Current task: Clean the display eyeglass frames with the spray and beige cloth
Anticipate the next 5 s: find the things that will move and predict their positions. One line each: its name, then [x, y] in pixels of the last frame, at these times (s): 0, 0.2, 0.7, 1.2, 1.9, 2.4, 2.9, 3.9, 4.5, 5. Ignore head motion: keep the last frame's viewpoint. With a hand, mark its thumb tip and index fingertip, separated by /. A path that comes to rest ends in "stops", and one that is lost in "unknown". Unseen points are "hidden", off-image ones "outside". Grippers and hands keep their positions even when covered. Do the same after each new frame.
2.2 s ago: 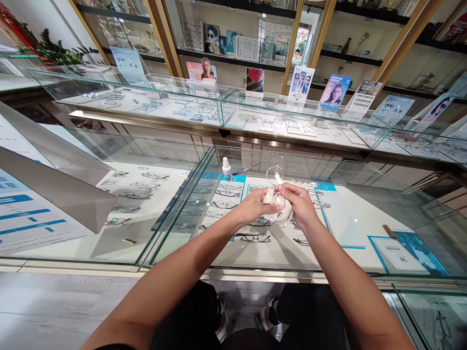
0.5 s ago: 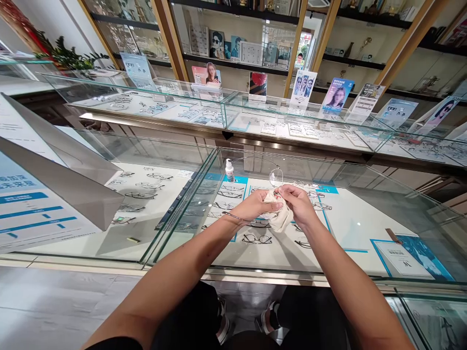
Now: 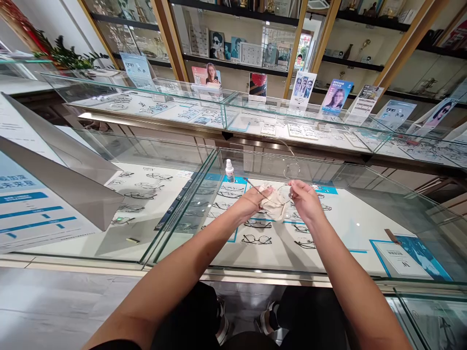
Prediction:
beige cleaning cloth: [276, 203] [260, 193] [257, 193] stops
thin round metal eyeglasses: [290, 180] [294, 179] [300, 177] [294, 181] [289, 180] [284, 175] [282, 178] hidden hidden hidden
left hand: [276, 188]/[275, 194] [257, 170]/[259, 189] [263, 187]/[257, 192] [271, 186]/[266, 181] [272, 189]/[275, 186] [270, 185]/[272, 183] [260, 176]/[262, 175] unknown
right hand: [292, 183]/[289, 185] [297, 180]/[295, 181] [303, 177]/[302, 177] [304, 176]/[303, 176] [295, 178]/[292, 177] [296, 178]/[291, 175] [306, 176]/[303, 171] unknown

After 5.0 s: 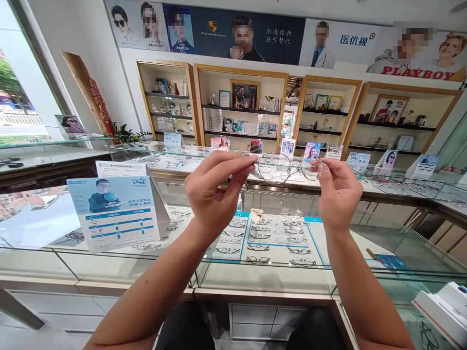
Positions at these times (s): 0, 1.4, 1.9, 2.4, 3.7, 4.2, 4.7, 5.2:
thin round metal eyeglasses: [289, 168] [279, 168] [280, 174] [273, 181] [268, 199] stops
left hand: [251, 167]/[256, 162] [241, 167]/[246, 160] [247, 174]/[252, 168] [253, 183]/[255, 179] [256, 199]/[257, 197] stops
right hand: [323, 166]/[319, 161] [316, 172]/[313, 169] [315, 174]/[312, 170] [295, 183]/[293, 178] [282, 197]/[281, 195] stops

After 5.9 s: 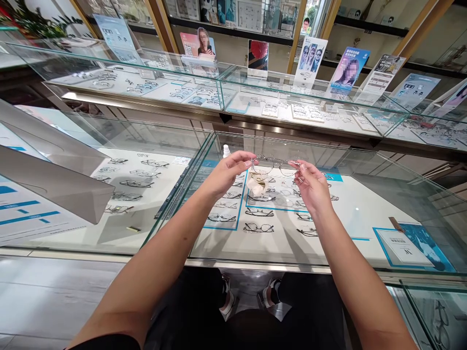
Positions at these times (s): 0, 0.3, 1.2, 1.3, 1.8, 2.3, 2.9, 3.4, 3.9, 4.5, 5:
thin round metal eyeglasses: [274, 166] [273, 166] [272, 167] [273, 166] [269, 169] [274, 166] [261, 169] [263, 162] [320, 147] [313, 162] [314, 166]
left hand: [253, 163]/[256, 159] [252, 163]/[255, 158] [250, 161]/[256, 157] [249, 161]/[257, 159] [247, 161]/[258, 162] [259, 168]/[257, 172] [262, 170]/[258, 176] [259, 164]/[257, 167] [312, 147]/[309, 147] [309, 161]/[307, 160] [313, 162]/[311, 159]
right hand: [301, 165]/[299, 162] [300, 165]/[297, 163] [297, 167]/[295, 164] [296, 168]/[293, 165] [291, 171]/[288, 168] [298, 167]/[297, 164] [274, 191]/[270, 182] [275, 182]/[291, 198] [261, 203]/[278, 216] [264, 232]/[280, 221] [270, 235]/[281, 225]

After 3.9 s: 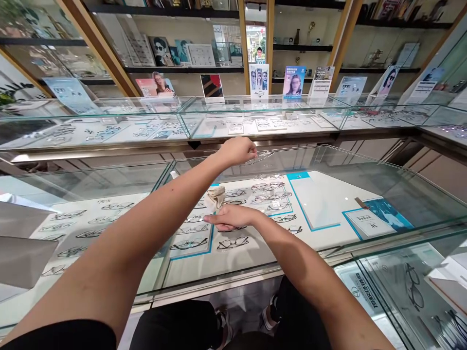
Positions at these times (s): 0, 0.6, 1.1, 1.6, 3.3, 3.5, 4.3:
thin round metal eyeglasses: [263, 155] [269, 167] [270, 171] [267, 177] [267, 177] [267, 177] [265, 174]
white display case drawer with gold edge: [237, 282] [237, 282] [237, 282] [237, 282] hidden [243, 309] [231, 322]
left hand: [254, 156]/[254, 157] [264, 168]/[263, 167] [266, 168]/[266, 166] [217, 317]/[222, 298] unknown
right hand: [201, 220]/[227, 228] [202, 247]/[228, 232] [210, 249]/[232, 236] [211, 247]/[233, 244] [304, 239]/[315, 241] [308, 237]/[316, 240] [276, 174]/[274, 176]

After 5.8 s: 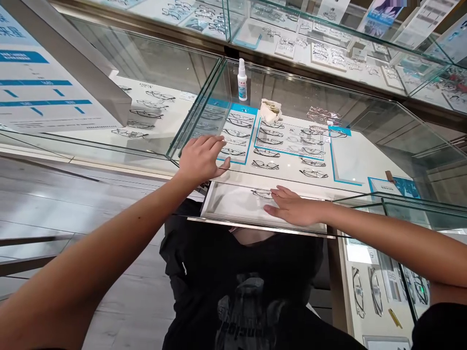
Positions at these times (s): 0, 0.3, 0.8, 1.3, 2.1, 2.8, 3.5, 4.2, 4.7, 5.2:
thin round metal eyeglasses: [266, 193] [274, 161] [275, 132] [305, 137] [340, 144] [342, 146] [339, 137] stops
left hand: [227, 160]/[227, 145] [226, 160]/[226, 144] [227, 159]/[229, 140] [227, 158]/[230, 140] [229, 156]/[227, 141] [229, 157]/[226, 141] [224, 155]/[234, 133] [225, 155]/[232, 135] [226, 154]/[228, 140] [225, 154]/[226, 141]
right hand: [265, 212]/[264, 193] [259, 180]/[270, 160] [254, 145]/[268, 130] unknown

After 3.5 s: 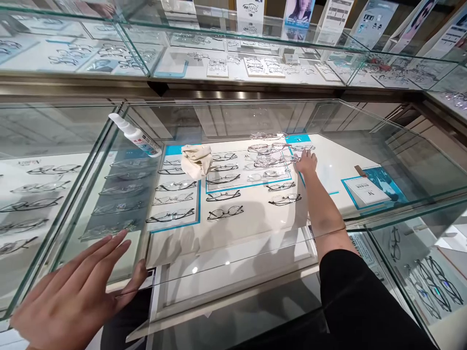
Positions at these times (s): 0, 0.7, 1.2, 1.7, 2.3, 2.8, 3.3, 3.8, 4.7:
thin pinkish metal eyeglasses: [267, 139] [267, 139] [267, 139] [267, 139] [267, 139] [267, 139] [263, 140] [197, 182] [240, 195]
left hand: [141, 259]/[132, 237] [144, 256]/[134, 235] [145, 254]/[131, 244] [144, 255]/[131, 244] [150, 254]/[135, 241] [147, 255]/[136, 238] stops

